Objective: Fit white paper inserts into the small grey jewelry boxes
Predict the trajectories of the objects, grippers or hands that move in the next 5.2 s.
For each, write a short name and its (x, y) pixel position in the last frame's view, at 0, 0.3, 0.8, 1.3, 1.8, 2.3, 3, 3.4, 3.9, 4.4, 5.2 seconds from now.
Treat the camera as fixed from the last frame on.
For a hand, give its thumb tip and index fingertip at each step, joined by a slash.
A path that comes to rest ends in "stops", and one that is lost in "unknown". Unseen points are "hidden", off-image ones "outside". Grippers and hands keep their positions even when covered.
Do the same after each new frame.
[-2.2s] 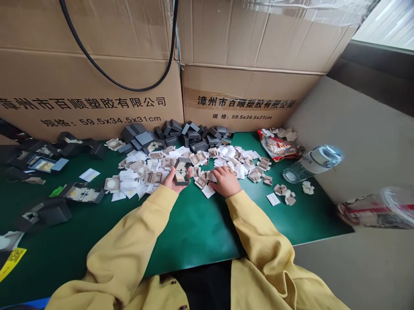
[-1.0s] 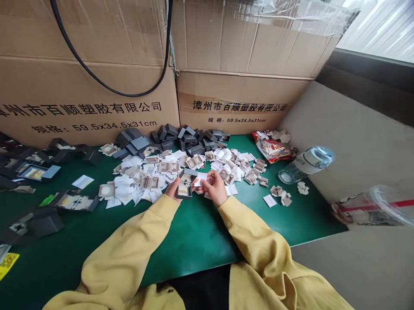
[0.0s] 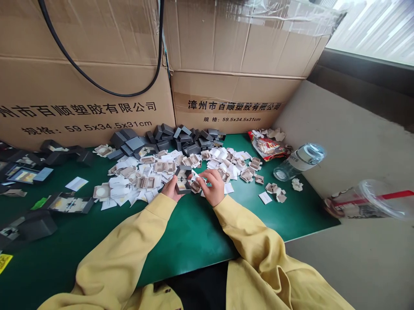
white folded paper insert: (195, 179) (190, 182) (189, 184) (189, 185) (189, 189) (189, 189) (188, 181) (188, 182) stops
left hand: (177, 174)/(185, 174) (184, 180)/(189, 179) (184, 180)/(189, 178) (185, 180)/(189, 180) (186, 181)/(191, 176) (188, 181)/(192, 174) (183, 178)/(189, 176) (183, 178)/(190, 177) (182, 177)/(188, 177) (182, 178)/(189, 176) (184, 181)/(190, 178)
right hand: (199, 179)/(197, 179) (193, 186)/(191, 184) (193, 186)/(191, 184) (191, 188)/(190, 185) (189, 187)/(194, 188) (189, 185)/(194, 184) (191, 192)/(189, 185) (189, 196)/(189, 187) (188, 192)/(189, 180) (188, 193)/(188, 178) (188, 190)/(189, 179)

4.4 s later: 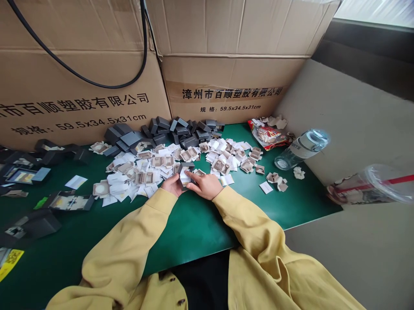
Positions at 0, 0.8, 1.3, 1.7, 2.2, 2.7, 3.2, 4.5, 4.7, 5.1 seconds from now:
small grey hinged jewelry box: (186, 176) (185, 177) (177, 171) (181, 173) (186, 174) (189, 177) (189, 176) (191, 179) stops
white folded paper insert: (185, 177) (185, 178) (176, 172) (181, 173) (185, 175) (188, 176) (189, 176) hidden hidden hidden
white square paper insert: hidden hidden (207, 185) (207, 184) (197, 174) (199, 172) (199, 168) (191, 178) stops
left hand: (180, 172)/(187, 169) (182, 175)/(187, 171) (171, 169)/(182, 165) (174, 169)/(184, 166) (178, 171)/(188, 168) (183, 172)/(190, 171) (183, 173)/(190, 172) (185, 174)/(194, 174) stops
right hand: (186, 187)/(186, 171) (186, 183)/(187, 173) (217, 162)/(217, 166) (204, 187)/(210, 180) (206, 168)/(204, 168) (199, 171)/(197, 167) (202, 172)/(197, 161) (198, 172)/(194, 173) stops

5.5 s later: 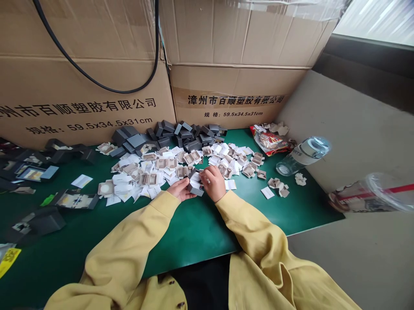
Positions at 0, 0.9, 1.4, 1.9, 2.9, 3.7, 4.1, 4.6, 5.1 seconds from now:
small grey hinged jewelry box: (196, 183) (178, 172) (181, 173) (179, 174) (174, 172) (180, 174) (182, 175) (186, 173) (191, 175)
white square paper insert: (195, 182) (178, 172) (181, 176) (179, 177) (174, 173) (179, 177) (182, 178) (187, 175) hidden
white paper insert with flaps: hidden (202, 179) (204, 175) (198, 177) (190, 178) (193, 178) (194, 177) (203, 167) (197, 171)
left hand: (190, 179)/(193, 180) (173, 170)/(183, 168) (175, 171)/(186, 168) (172, 172)/(182, 169) (168, 170)/(178, 167) (172, 171)/(180, 167) (174, 172)/(182, 168) (182, 173)/(182, 165) (188, 179)/(187, 168)
right hand: (202, 175)/(199, 176) (206, 174)/(205, 173) (205, 172)/(204, 173) (199, 178)/(198, 174) (194, 187)/(192, 169) (195, 185)/(191, 171) (194, 184)/(191, 171) (202, 173)/(202, 165) (197, 178)/(197, 169)

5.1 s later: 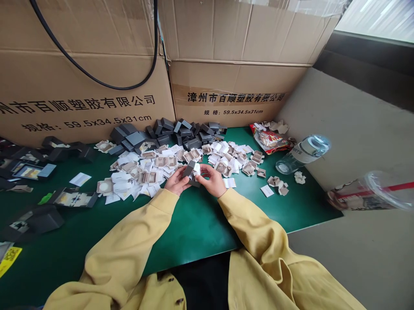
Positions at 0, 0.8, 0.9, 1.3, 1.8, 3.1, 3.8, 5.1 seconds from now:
white paper insert with flaps: (197, 170) (195, 176) (195, 176) (191, 174) (188, 172) (192, 175) (195, 178) (193, 178)
left hand: (188, 177)/(187, 166) (189, 177)/(188, 165) (189, 177)/(188, 165) (185, 174)/(185, 165) (182, 172)/(184, 166) (188, 175)/(188, 166) stops
right hand: (197, 176)/(197, 167) (194, 182)/(195, 170) (194, 182)/(196, 173) (192, 181)/(193, 178) (191, 186)/(190, 179) (193, 179)/(195, 174) (195, 182)/(192, 179) (191, 181)/(193, 180)

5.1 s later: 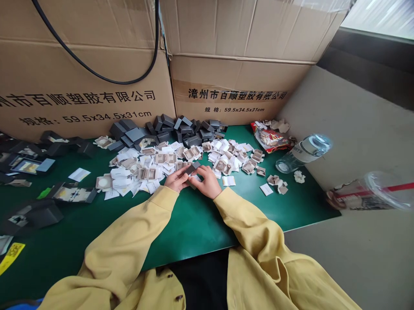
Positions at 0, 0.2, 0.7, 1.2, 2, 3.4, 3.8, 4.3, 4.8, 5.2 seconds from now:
small grey hinged jewelry box: (193, 172) (193, 173) (193, 173) (193, 173) (192, 171) (191, 173) (191, 173) (185, 170) (188, 171) (194, 169)
white paper insert with flaps: (193, 175) (193, 176) (195, 177) (195, 176) (194, 176) (191, 178) (191, 177) (185, 169) (185, 167) (193, 168)
right hand: (190, 178)/(192, 177) (190, 179)/(192, 176) (191, 179)/(191, 178) (191, 179)/(192, 176) (190, 178)/(190, 173) (187, 184)/(190, 177) (187, 183)/(188, 176) (186, 182)/(184, 174) (198, 167)/(196, 173) (197, 170)/(198, 175)

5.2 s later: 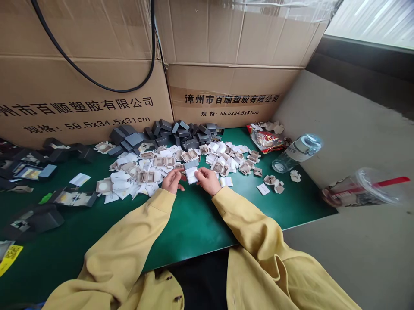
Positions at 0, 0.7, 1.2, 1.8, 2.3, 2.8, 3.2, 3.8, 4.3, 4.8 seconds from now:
small grey hinged jewelry box: (191, 171) (189, 176) (194, 178) (198, 176) (195, 179) (195, 178) (193, 179) (195, 176) (193, 182) (190, 182)
white square paper insert: (191, 177) (188, 181) (191, 185) (193, 182) (193, 185) (193, 185) (191, 187) hidden hidden hidden
left hand: (182, 172)/(185, 169) (187, 176)/(187, 180) (190, 180)/(185, 184) (187, 179)/(172, 184) (184, 174)/(182, 181) (187, 182)/(184, 190) (189, 179)/(184, 190) (195, 186)/(189, 175) (194, 190)/(190, 176) (189, 189)/(185, 177)
right hand: (195, 171)/(196, 176) (189, 177)/(194, 182) (193, 176)/(195, 172) (197, 172)/(196, 171) (196, 175)/(193, 172) (194, 174)/(192, 172) (195, 176)/(195, 171) (196, 179)/(198, 179) (193, 184)/(194, 181) (190, 188)/(189, 176)

